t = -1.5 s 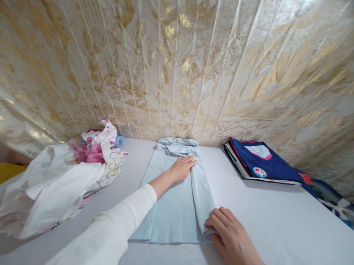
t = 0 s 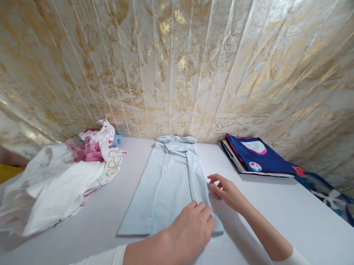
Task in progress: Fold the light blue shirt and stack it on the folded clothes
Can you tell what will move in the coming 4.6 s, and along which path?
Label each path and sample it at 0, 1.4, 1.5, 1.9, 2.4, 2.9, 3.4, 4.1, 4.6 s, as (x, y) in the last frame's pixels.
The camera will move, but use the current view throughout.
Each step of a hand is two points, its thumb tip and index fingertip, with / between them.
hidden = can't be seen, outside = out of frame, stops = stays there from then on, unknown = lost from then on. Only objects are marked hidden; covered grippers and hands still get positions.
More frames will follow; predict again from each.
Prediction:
left hand: (214, 233)/(209, 227) (223, 213)/(217, 225) (222, 214)/(216, 225) unknown
right hand: (211, 184)/(207, 181) (190, 149)/(189, 150) (190, 149)/(189, 150) (191, 141)/(192, 139) (194, 146)/(194, 144) (192, 174)/(188, 163) (206, 202)/(202, 203) (212, 230)/(205, 234) (209, 234)/(208, 243)

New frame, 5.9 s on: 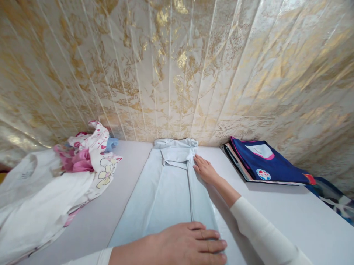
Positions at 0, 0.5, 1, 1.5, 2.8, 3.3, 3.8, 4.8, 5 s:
light blue shirt: (170, 197) (170, 197) (170, 197) (170, 197) (167, 194) (170, 189) (170, 188) stops
left hand: outside/(227, 263) outside/(223, 242) (191, 217)/(199, 199) (158, 235)/(159, 206) (202, 239)/(209, 220) (201, 219)/(210, 209) (199, 211)/(202, 190) (160, 149)/(160, 151) (160, 153)/(157, 152)
right hand: (195, 166)/(193, 158) (187, 169)/(189, 159) (179, 162)/(184, 152) (181, 166)/(185, 157) (201, 189)/(191, 181) (196, 147)/(195, 148) unknown

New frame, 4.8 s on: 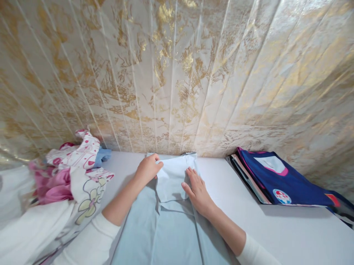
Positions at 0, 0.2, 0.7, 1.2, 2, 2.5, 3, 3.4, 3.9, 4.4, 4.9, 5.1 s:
left hand: (159, 164)/(159, 165) (158, 167)/(156, 166) (154, 172)/(154, 164) (165, 194)/(168, 193) (146, 222)/(155, 221) (147, 223)/(159, 213) (175, 207)/(177, 203) (180, 197)/(186, 197) (197, 204)/(195, 202) (210, 243)/(208, 207) (216, 260)/(211, 214) (216, 258)/(210, 213)
right hand: (182, 184)/(185, 172) (177, 191)/(179, 177) (191, 202)/(174, 187) (192, 189)/(187, 186) (167, 202)/(165, 205) (169, 208)/(159, 205) (198, 200)/(189, 194) (198, 197)/(195, 193) (204, 196)/(196, 188) (201, 166)/(199, 163) unknown

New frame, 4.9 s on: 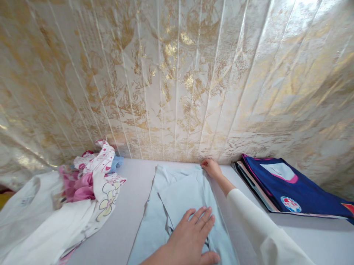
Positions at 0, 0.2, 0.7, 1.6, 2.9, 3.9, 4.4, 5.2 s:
left hand: (221, 262)/(216, 218) (221, 260)/(215, 217) (184, 192)/(187, 180) (167, 164)/(167, 163) (222, 263)/(236, 249) (156, 173)/(160, 165) (161, 169)/(162, 162) (183, 209)/(183, 192)

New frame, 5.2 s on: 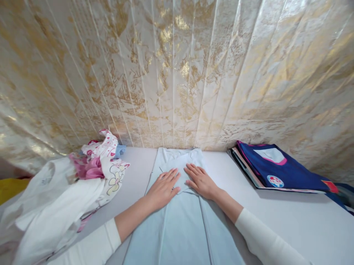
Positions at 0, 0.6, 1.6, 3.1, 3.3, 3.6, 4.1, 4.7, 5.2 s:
light blue shirt: (181, 208) (181, 208) (181, 208) (181, 208) (181, 208) (181, 211) (181, 217) (181, 197) (181, 197)
left hand: (181, 187)/(181, 174) (178, 214)/(179, 193) (204, 196)/(205, 183) outside outside unknown
right hand: (186, 181)/(184, 169) outside/(194, 225) outside (212, 225)/(207, 202) outside/(219, 251) unknown

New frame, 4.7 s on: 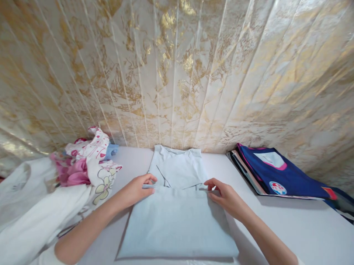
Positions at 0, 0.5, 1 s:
left hand: (156, 191)/(158, 184) (146, 194)/(152, 188) (151, 187)/(152, 189)

